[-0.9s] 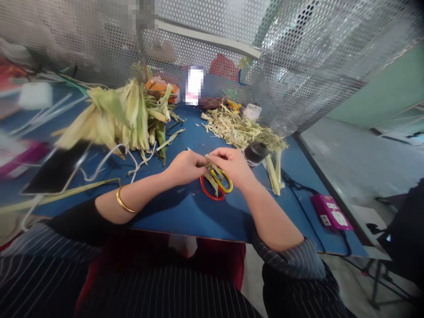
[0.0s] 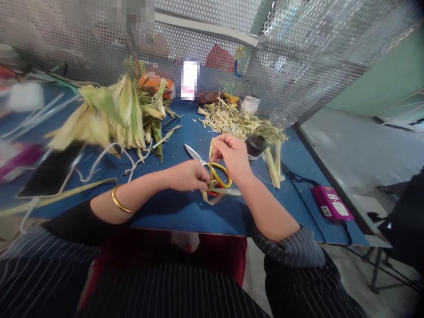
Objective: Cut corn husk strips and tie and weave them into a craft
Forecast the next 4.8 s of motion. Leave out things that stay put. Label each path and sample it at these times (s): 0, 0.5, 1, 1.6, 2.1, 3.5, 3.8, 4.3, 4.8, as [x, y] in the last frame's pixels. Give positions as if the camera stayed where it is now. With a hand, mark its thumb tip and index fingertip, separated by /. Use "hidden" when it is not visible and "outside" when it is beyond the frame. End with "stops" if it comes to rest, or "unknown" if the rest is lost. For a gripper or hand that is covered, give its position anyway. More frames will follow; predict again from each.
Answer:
woven corn husk strip craft: [211, 183] [213, 175] [200, 150] [200, 151] [192, 139] [198, 144] [195, 143] [198, 147] [205, 160]
left hand: [205, 187]/[201, 192] [217, 180]/[207, 186] [206, 152]/[199, 160] [205, 154]/[203, 158] [200, 140]/[199, 144] [204, 145]/[199, 149] [202, 142]/[197, 147] [204, 143]/[198, 151] [211, 163]/[205, 169]
right hand: [212, 142]/[214, 147] [229, 131]/[225, 139] [208, 150]/[206, 150] [214, 145]/[211, 150] [204, 155]/[202, 155] [204, 152]/[205, 159] [209, 154]/[211, 162] [207, 151]/[206, 150] [208, 146]/[205, 154]

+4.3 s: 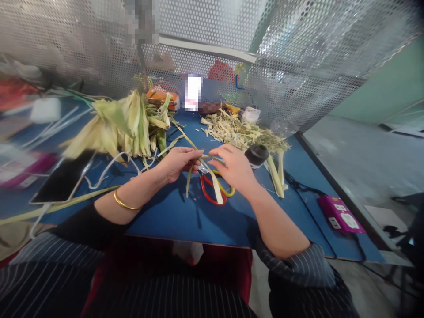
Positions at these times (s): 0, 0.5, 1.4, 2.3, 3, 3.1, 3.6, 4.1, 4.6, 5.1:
woven corn husk strip craft: [201, 156] [208, 169] [200, 154] [200, 157] [204, 156] [204, 156] [204, 159] [205, 158] [205, 159] [207, 164]
left hand: [206, 153]/[201, 160] [214, 172]/[208, 178] [203, 151]/[205, 157] [204, 157]/[202, 154] [207, 151]/[208, 157] [208, 155]/[208, 159] [208, 160]/[207, 161] [205, 154]/[207, 158] [208, 157]/[207, 160] [211, 163]/[210, 169]
right hand: [209, 160]/[209, 159] [210, 156]/[208, 163] [219, 153]/[216, 160] [197, 175]/[203, 184] [208, 160]/[209, 165] [207, 161]/[208, 166] [210, 163]/[211, 170] [213, 160]/[212, 167] [210, 161]/[209, 165] [211, 157]/[209, 161]

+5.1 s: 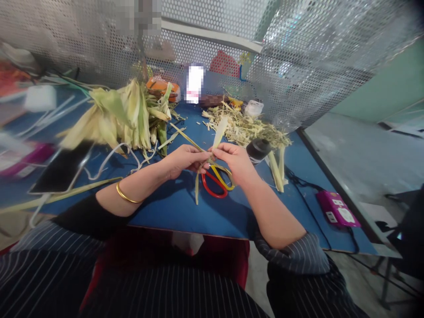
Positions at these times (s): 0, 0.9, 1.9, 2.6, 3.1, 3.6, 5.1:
woven corn husk strip craft: [209, 156] [208, 157] [206, 145] [203, 144] [197, 141] [193, 142] [203, 158]
left hand: [214, 156]/[212, 162] [211, 157]/[210, 162] [209, 148]/[212, 147] [206, 145]/[208, 144] [203, 142]/[203, 144] [195, 141]/[196, 141] [206, 153]/[206, 163]
right hand: [213, 149]/[211, 154] [220, 144]/[218, 147] [202, 161]/[203, 167] [210, 154]/[213, 151] [213, 156]/[213, 160] [223, 150]/[221, 154] [213, 158]/[211, 161]

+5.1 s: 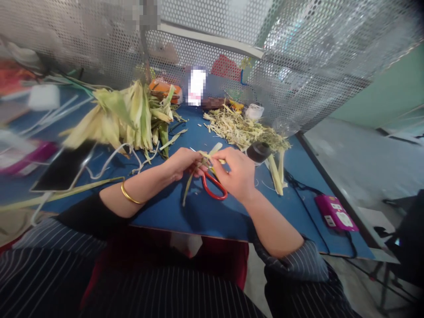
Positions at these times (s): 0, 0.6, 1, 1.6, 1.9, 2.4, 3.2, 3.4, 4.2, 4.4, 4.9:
woven corn husk strip craft: [205, 159] [196, 146] [201, 149] [207, 153] [210, 150] [200, 144] [212, 155] [206, 150] [199, 141] [203, 147] [203, 147]
left hand: [207, 155]/[207, 164] [195, 137]/[204, 143] [206, 144]/[209, 152] [208, 152]/[211, 154] [209, 154]/[212, 155] [203, 147]/[200, 148] [214, 161]/[215, 160] [210, 155]/[209, 156] [203, 142]/[203, 144] [208, 147]/[207, 150] [208, 149]/[205, 153]
right hand: [214, 160]/[212, 163] [201, 164]/[202, 167] [201, 166]/[196, 166] [213, 152]/[212, 155] [216, 151]/[215, 154] [207, 158]/[204, 154] [215, 149]/[219, 158] [217, 147]/[220, 151] [213, 147]/[207, 157] [223, 145]/[225, 150] [212, 154]/[212, 154]

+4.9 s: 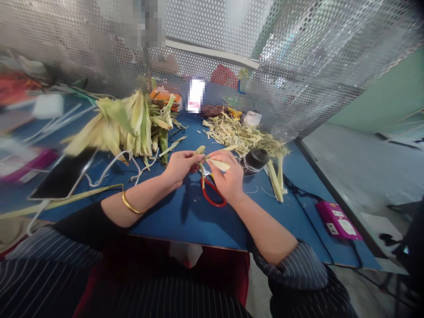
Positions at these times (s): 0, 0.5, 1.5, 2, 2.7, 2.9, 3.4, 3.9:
woven corn husk strip craft: [201, 155] [205, 160] [205, 160] [207, 163] [216, 180] [219, 180] [219, 180] [208, 157]
left hand: [207, 156]/[204, 160] [210, 163]/[205, 161] [209, 162]/[203, 160] [210, 167]/[205, 161] [216, 187]/[217, 188] [218, 189]/[216, 192] [221, 185]/[212, 193] [212, 161]/[208, 169]
right hand: [211, 161]/[211, 161] [218, 152]/[215, 159] [213, 166]/[214, 166] [212, 163]/[212, 165] [214, 158]/[217, 165] [226, 148]/[227, 158] [224, 148]/[221, 155] [216, 152]/[216, 161]

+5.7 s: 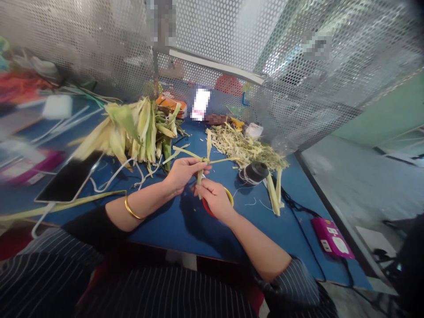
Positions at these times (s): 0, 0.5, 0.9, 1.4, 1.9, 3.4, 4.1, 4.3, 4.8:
woven corn husk strip craft: [205, 163] [203, 163] [211, 169] [206, 167] [211, 174] [214, 185] [210, 165] stops
left hand: [208, 164]/[208, 167] [207, 162]/[207, 166] [212, 170]/[212, 171] [211, 166]/[209, 169] [214, 176]/[211, 179] [217, 190]/[214, 196] [214, 171]/[213, 165] [212, 169]/[211, 164] [210, 162]/[212, 165]
right hand: [197, 186]/[196, 197] [191, 195]/[191, 201] [220, 167]/[219, 167] [216, 171]/[216, 172] [218, 168]/[214, 170] [220, 170]/[218, 172] [206, 178]/[202, 185] [205, 180]/[201, 189] [216, 174]/[215, 169]

